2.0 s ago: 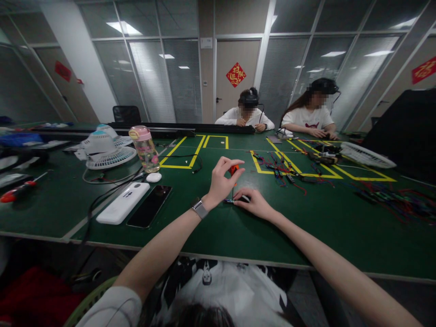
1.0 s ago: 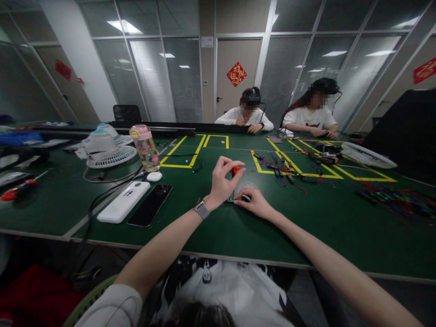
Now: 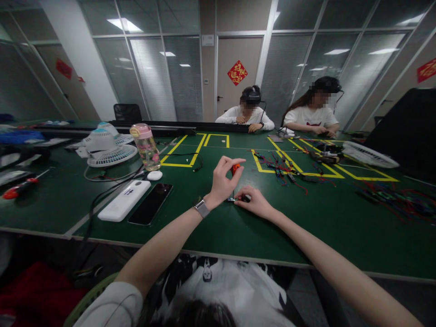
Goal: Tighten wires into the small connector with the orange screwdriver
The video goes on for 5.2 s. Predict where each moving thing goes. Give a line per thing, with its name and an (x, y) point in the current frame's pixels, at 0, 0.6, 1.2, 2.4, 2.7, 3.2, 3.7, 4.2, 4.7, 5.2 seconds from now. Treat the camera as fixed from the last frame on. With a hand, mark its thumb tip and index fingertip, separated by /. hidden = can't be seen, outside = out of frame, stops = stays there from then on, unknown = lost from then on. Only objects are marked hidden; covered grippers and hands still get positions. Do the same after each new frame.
left hand: (242, 167)/(245, 162) (243, 167)/(244, 161) (240, 166)/(244, 160) (238, 164)/(241, 153) (236, 162)/(243, 154) (238, 164)/(244, 158) stops

